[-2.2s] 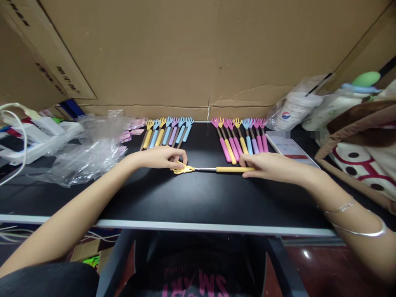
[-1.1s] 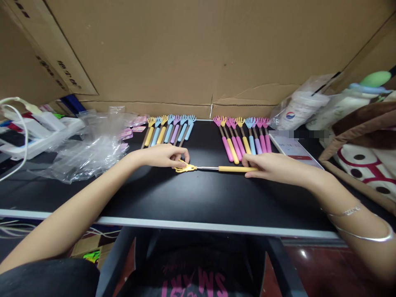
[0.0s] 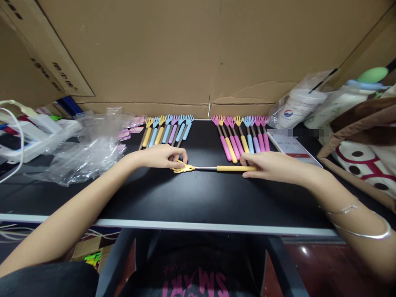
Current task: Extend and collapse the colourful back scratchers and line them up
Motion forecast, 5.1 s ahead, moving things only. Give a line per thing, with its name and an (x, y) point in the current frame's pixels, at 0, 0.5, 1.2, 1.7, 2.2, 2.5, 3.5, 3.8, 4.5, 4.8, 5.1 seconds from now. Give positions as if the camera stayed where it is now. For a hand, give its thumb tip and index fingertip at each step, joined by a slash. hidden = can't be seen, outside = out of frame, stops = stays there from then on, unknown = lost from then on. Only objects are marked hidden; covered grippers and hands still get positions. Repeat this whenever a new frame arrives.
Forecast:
yellow telescopic back scratcher: (215, 168) (215, 168) (215, 168) (215, 169) (214, 169) (215, 169) (216, 171) (216, 169) (215, 165) (219, 160) (218, 166)
left hand: (184, 168)/(182, 167) (184, 168)/(182, 167) (184, 168)/(182, 167) (183, 168)/(182, 166) (183, 167)/(183, 166) (183, 167)/(183, 166) (185, 169)/(182, 167) (188, 169)/(184, 161) (193, 164)/(190, 162) (198, 160)/(196, 156) (204, 165)/(203, 160)
right hand: (243, 175)/(250, 170) (244, 176)/(250, 170) (243, 175)/(250, 170) (247, 174)/(252, 169) (280, 134)/(281, 138) (276, 132)/(277, 135) (247, 179)/(246, 174) (248, 178)/(248, 174) (247, 171)/(248, 169) (238, 164)/(235, 160) (222, 168)/(216, 164)

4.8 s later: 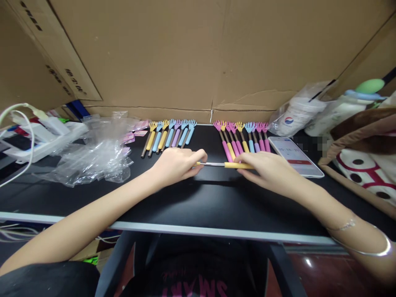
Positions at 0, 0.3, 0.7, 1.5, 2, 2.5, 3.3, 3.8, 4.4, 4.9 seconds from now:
yellow telescopic back scratcher: (222, 165) (220, 171) (220, 167) (234, 148) (234, 147) (232, 153) (229, 152) (227, 161) (225, 173) (226, 173)
left hand: (200, 164)/(199, 160) (207, 170)/(206, 164) (207, 168)/(204, 164) (143, 142)/(136, 141) (123, 140)/(114, 142) (121, 145)/(114, 145) (143, 146)/(135, 147) (174, 158)/(167, 159) (203, 173)/(196, 172) (207, 174)/(207, 171)
right hand: (240, 170)/(236, 165) (224, 173)/(218, 169) (225, 171)/(223, 166) (304, 155)/(307, 152) (323, 158)/(323, 153) (327, 158)/(336, 158) (299, 155)/(303, 154) (265, 162)/(270, 163) (233, 171)/(234, 171) (231, 172)/(230, 170)

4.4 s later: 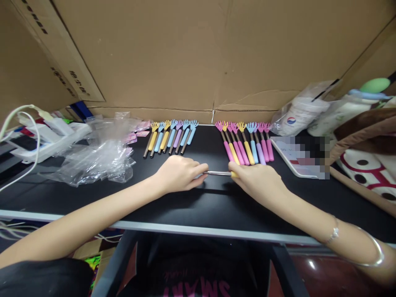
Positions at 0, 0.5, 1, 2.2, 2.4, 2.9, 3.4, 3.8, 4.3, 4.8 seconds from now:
yellow telescopic back scratcher: (226, 173) (227, 173) (229, 171) (232, 149) (232, 152) (232, 155) (233, 169) (234, 175) (237, 159) (236, 151)
left hand: (204, 173)/(198, 172) (208, 175)/(209, 171) (206, 171)/(199, 169) (123, 145)/(114, 148) (128, 145)/(122, 148) (170, 149)/(162, 151) (218, 171)/(206, 168) (222, 175)/(212, 173) (188, 160)/(181, 159) (131, 145)/(120, 147)
right hand: (235, 172)/(235, 172) (233, 172)/(232, 171) (234, 172)/(243, 174) (321, 167)/(328, 157) (317, 168)/(327, 162) (280, 159)/(288, 160) (239, 169)/(240, 169) (232, 174)/(237, 176) (262, 159)/(270, 162) (320, 156)/(332, 160)

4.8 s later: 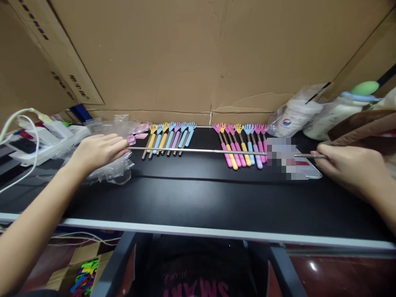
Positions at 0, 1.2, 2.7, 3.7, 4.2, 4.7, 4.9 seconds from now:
yellow telescopic back scratcher: (233, 152) (227, 150) (228, 155) (229, 147) (230, 172) (227, 170) (227, 168)
left hand: (129, 147)/(118, 149) (169, 147)/(162, 148) (172, 151)/(163, 153) (131, 144)/(122, 144) (205, 172)/(193, 172) (211, 171)/(199, 171) (200, 166)/(189, 167)
right hand: (314, 156)/(326, 161) (281, 154)/(289, 155) (277, 159)/(287, 161) (314, 153)/(321, 152) (249, 172)/(246, 168) (240, 171)/(238, 168) (245, 167)/(248, 168)

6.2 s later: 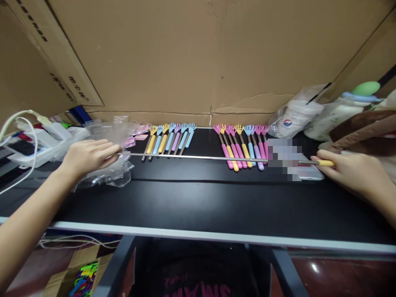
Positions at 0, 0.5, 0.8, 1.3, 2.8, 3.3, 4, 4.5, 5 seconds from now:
yellow telescopic back scratcher: (226, 159) (227, 169) (228, 178) (229, 178) (231, 156) (233, 157) (233, 158) (233, 161) (231, 157)
left hand: (117, 151)/(113, 154) (186, 165)/(178, 167) (209, 178)/(202, 177) (200, 179)/(191, 179) (121, 154)/(110, 154) (123, 155)/(117, 153) (120, 156)/(115, 155) (121, 157)/(113, 159) (120, 154)/(112, 154)
right hand: (314, 169)/(319, 164) (254, 171)/(256, 172) (239, 179)/(238, 178) (244, 180)/(254, 181) unknown

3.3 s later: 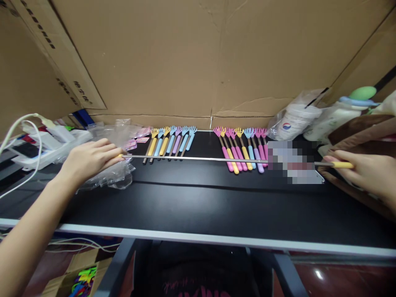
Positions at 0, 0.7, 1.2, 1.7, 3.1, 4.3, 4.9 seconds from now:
yellow telescopic back scratcher: (233, 160) (233, 161) (233, 163) (231, 159) (227, 176) (229, 160) (233, 182)
left hand: (125, 157)/(119, 156) (121, 158)/(117, 158) (123, 160)/(114, 161) (122, 157)/(114, 156) (195, 176)/(182, 174) (169, 158)/(158, 159) (216, 182)/(200, 181)
right hand: (333, 166)/(329, 156) (327, 162)/(334, 155) (323, 161)/(332, 157) (324, 159)/(328, 157) (250, 173)/(252, 173) (279, 160)/(284, 160) (242, 176)/(243, 176)

